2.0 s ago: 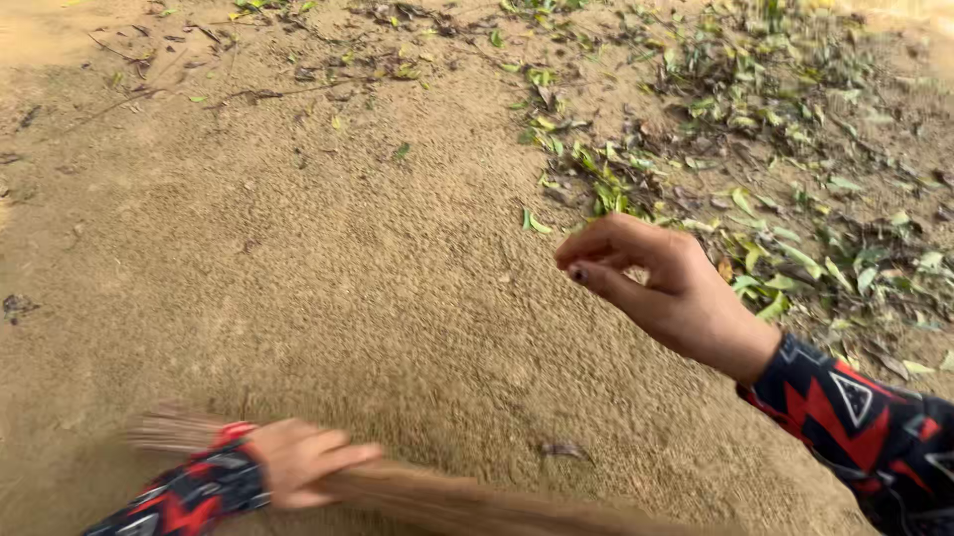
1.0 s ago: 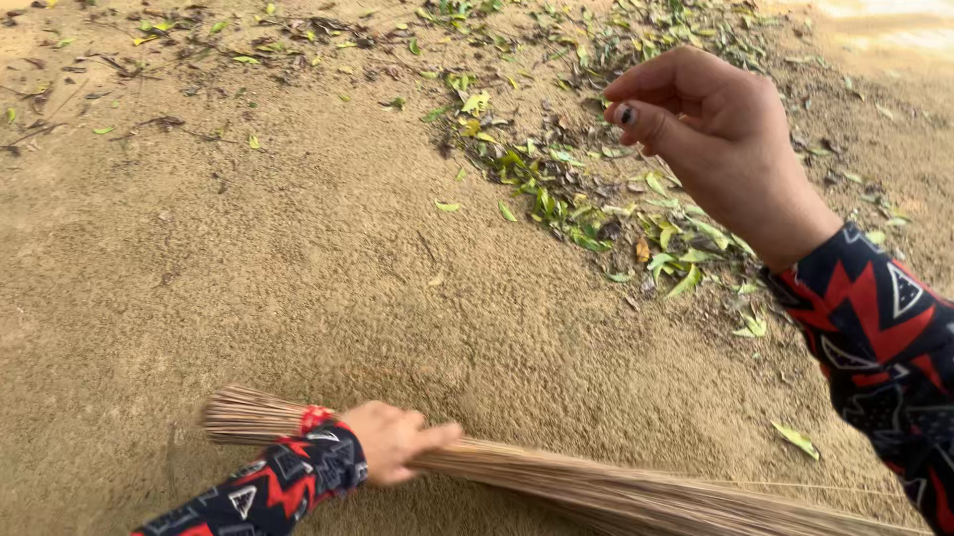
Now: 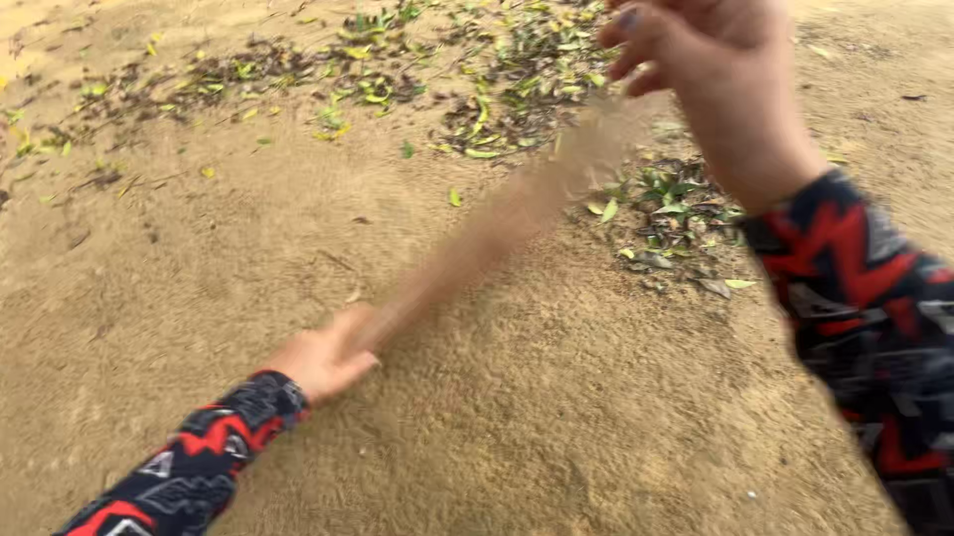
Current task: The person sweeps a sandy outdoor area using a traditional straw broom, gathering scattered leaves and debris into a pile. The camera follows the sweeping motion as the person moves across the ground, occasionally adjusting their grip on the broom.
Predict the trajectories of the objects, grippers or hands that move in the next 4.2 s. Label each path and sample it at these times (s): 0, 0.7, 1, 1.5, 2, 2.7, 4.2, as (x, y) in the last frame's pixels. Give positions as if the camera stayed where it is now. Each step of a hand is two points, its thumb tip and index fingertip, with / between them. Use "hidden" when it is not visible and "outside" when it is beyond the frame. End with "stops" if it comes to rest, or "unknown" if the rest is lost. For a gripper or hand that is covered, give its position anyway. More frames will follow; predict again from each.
straw broom with red tie: (440, 280) (270, 217) (548, 216) (416, 180) (297, 171) (637, 343) (714, 247)
left hand: (375, 359)/(365, 301) (302, 266)/(282, 267) (469, 281)/(463, 248) (397, 246)/(391, 242) (339, 229)/(320, 228) (559, 359)/(593, 320) (638, 275)/(664, 232)
right hand: (635, 19)/(619, 12) (761, 119)/(751, 106) (742, 102)/(730, 92) (631, 52)/(625, 46) outside outside outside

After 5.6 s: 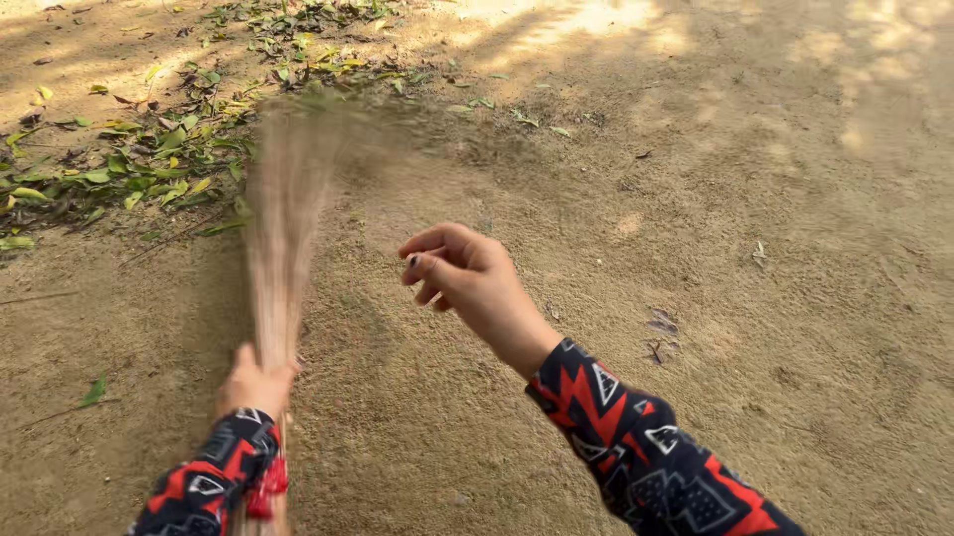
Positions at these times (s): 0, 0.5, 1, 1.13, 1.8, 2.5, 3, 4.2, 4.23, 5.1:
straw broom with red tie: (277, 290) (417, 286) (548, 255) (436, 301) outside (127, 224) (388, 337) (455, 247) (460, 229) (384, 147)
left hand: (296, 359)/(263, 353) (412, 387)/(373, 358) (529, 363)/(500, 338) (453, 347)/(410, 318) outside (200, 273)/(188, 269) outside outside outside (48, 41)/(38, 47)
right hand: (416, 260)/(403, 256) (418, 191)/(404, 183) (423, 237)/(409, 233) (416, 230)/(401, 227) (210, 235)/(199, 237) (166, 318)/(177, 228) (464, 300)/(426, 287) (539, 247)/(520, 224) (543, 241)/(526, 217) (464, 216)/(449, 173)

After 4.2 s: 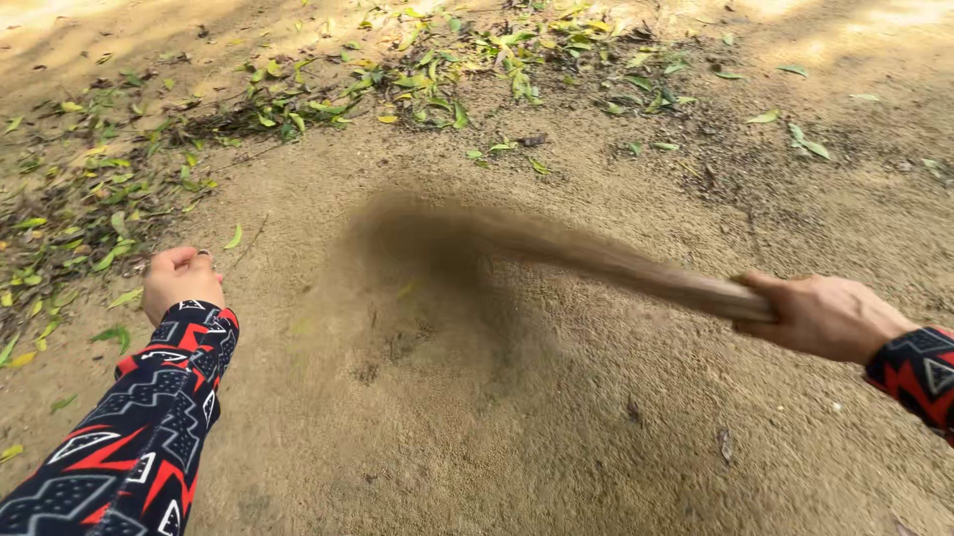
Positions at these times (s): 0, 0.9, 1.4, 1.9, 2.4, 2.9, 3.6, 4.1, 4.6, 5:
straw broom with red tie: (641, 274) (580, 170) (600, 313) (661, 235) (748, 296) (628, 176) (378, 153) (520, 158) (506, 301) (519, 164)
left hand: (203, 258)/(194, 256) (308, 11)/(301, 16) (586, 150)/(576, 132) (546, 157)/(538, 138) (523, 156)/(516, 139) (550, 123)/(542, 97) (441, 133)/(429, 110) (395, 143)/(384, 114) (258, 106)/(233, 79) (383, 17)/outside
right hand: (747, 337)/(737, 292) (644, 283)/(649, 221) (679, 361)/(662, 313) (702, 340)/(734, 316) (671, 362)/(686, 372) (615, 277)/(636, 268) (461, 259)/(472, 228) (554, 235)/(566, 208) (599, 287)/(580, 274) (589, 209)/(603, 192)

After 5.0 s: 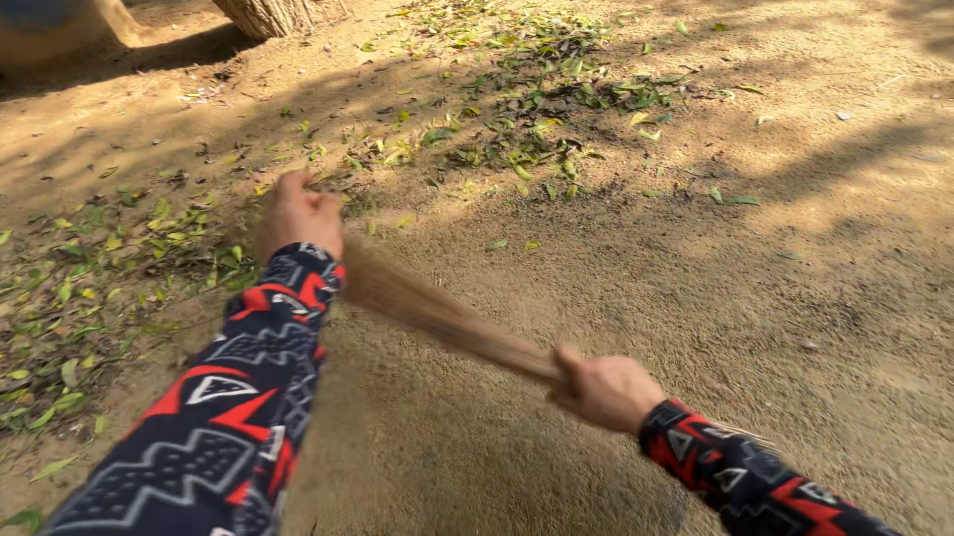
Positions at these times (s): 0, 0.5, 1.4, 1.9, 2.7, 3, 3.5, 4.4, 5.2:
straw broom with red tie: (477, 337) (568, 286) (594, 331) (743, 312) (346, 250) (330, 440) (219, 279) (170, 287) (204, 272)
left hand: (330, 198)/(302, 180) (497, 250)/(483, 243) (578, 216)/(564, 192) (538, 236)/(530, 211) (332, 334)/(313, 297) (249, 507)/(264, 451) (219, 340)/(195, 322) (204, 330)/(174, 331) (229, 319)/(204, 321)
right hand: (551, 396)/(568, 373) (596, 364)/(624, 349) (617, 404)/(643, 357) (672, 360)/(703, 367) (348, 281)/(347, 271) (310, 361)/(303, 348) (333, 343)/(325, 329) (456, 209)/(455, 207) (486, 121)/(481, 113)

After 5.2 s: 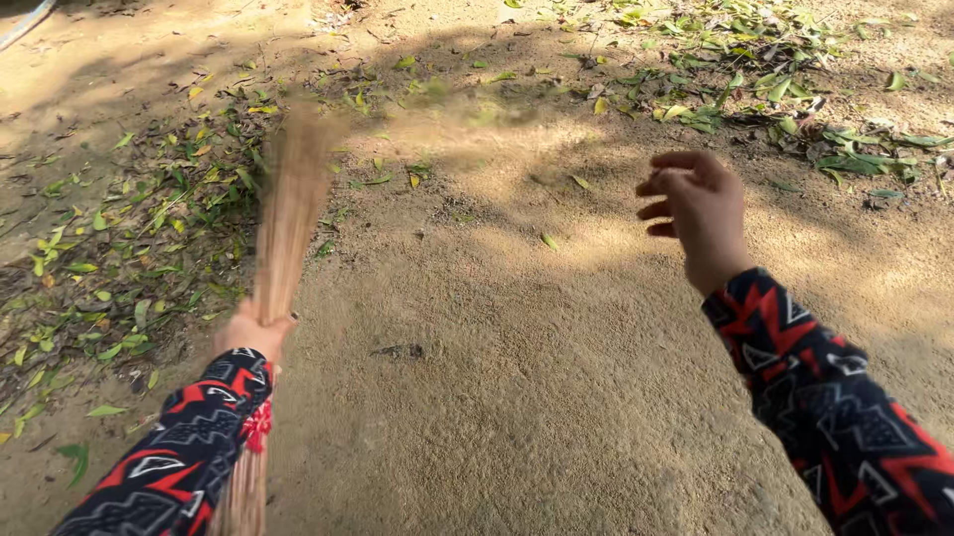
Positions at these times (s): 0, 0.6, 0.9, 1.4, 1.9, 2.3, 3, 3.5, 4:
straw broom with red tie: (279, 261) (523, 362) (362, 245) (556, 243) (355, 163) (496, 161) (293, 153) (541, 125) (730, 265)
left hand: (292, 319)/(268, 311) (439, 387)/(460, 331) (345, 312)/(320, 288) (491, 293)/(491, 255) (369, 210)/(347, 209) (465, 236)/(455, 217) (331, 232)/(313, 232) (529, 181)/(522, 182) (493, 9)/(488, 3)
right hand: (653, 183)/(647, 167) (657, 45)/(649, 25) (656, 91)/(654, 79) (734, 110)/(727, 95) (605, 40)/(605, 31) (584, 85)/(584, 76) (469, 202)/(468, 189) (554, 203)/(572, 172) (838, 299)/(828, 268)

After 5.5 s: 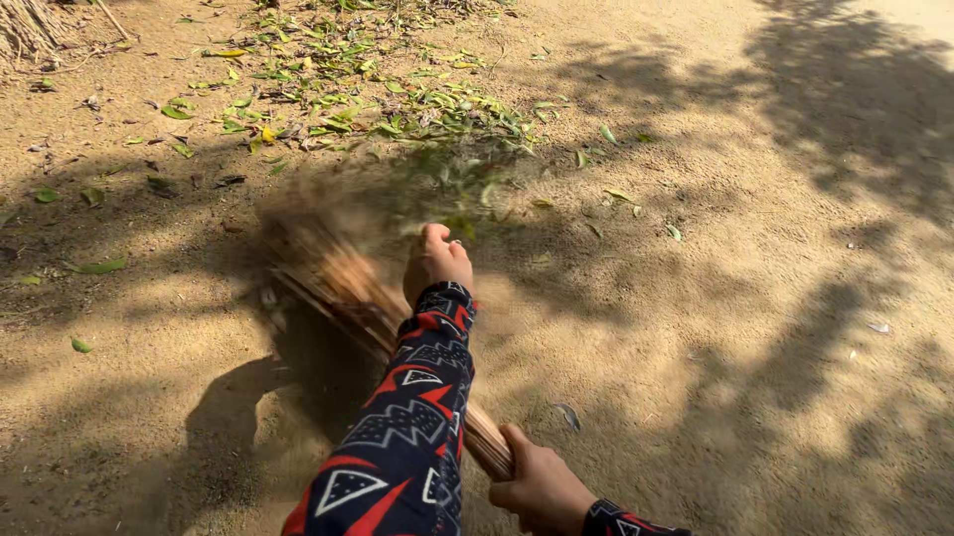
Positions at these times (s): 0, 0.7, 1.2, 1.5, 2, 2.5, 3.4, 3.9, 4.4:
straw broom with red tie: (391, 331) (733, 348) (537, 227) (734, 292) (366, 213) (462, 210) (274, 325) (273, 360) outside
left hand: (454, 241)/(445, 236) (433, 262)/(427, 251) (444, 214)/(428, 188) (314, 256)/(299, 235) (394, 254)/(390, 265) (416, 324)/(387, 280) (216, 445)/(179, 410) (221, 479)/(186, 428) outside
right hand: (500, 492)/(507, 444) (680, 396)/(680, 406) (553, 306)/(564, 273) (667, 310)/(671, 321) (411, 232)/(395, 253) (431, 234)/(419, 236) (380, 299)/(370, 295) (341, 268)/(326, 263) (257, 240)/(248, 231)

